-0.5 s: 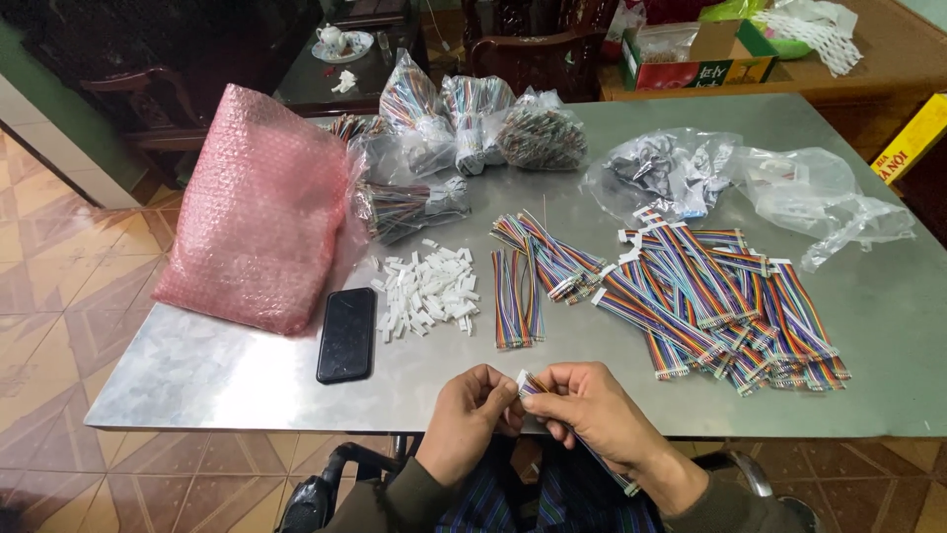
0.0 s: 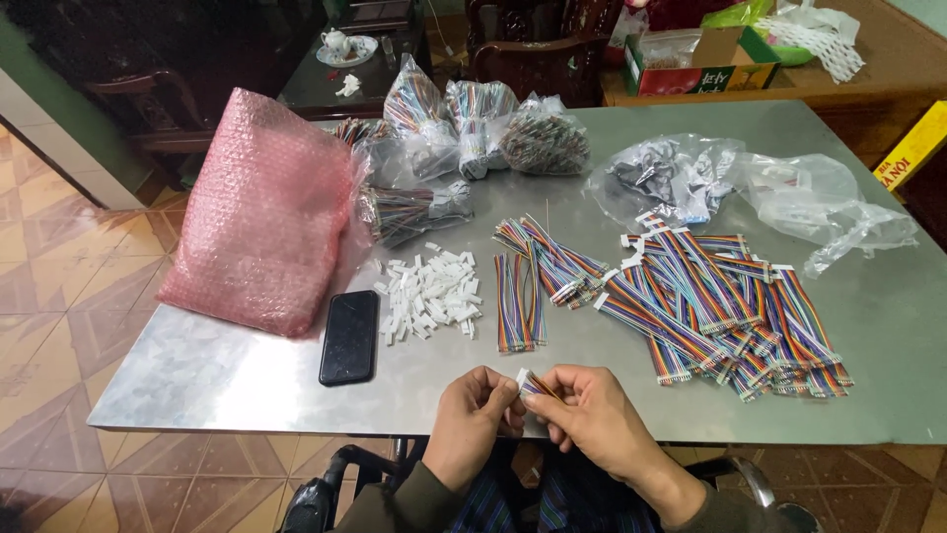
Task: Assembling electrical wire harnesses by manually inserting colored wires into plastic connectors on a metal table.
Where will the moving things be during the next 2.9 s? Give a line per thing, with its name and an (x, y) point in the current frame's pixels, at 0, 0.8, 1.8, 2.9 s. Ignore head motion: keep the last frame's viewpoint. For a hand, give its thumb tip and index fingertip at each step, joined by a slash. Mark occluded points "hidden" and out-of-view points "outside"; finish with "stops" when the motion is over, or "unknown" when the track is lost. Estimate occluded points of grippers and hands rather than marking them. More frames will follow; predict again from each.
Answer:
rainbow ribbon cable with white connector: (542, 394) (529, 394) (556, 379) (545, 425)
left hand: (515, 379)/(514, 399) (521, 380)/(518, 402) (561, 445)/(556, 456) (544, 499)/(527, 501)
right hand: (524, 397)/(526, 408) (525, 393)/(534, 415) (563, 348)/(540, 359) (547, 379)/(553, 387)

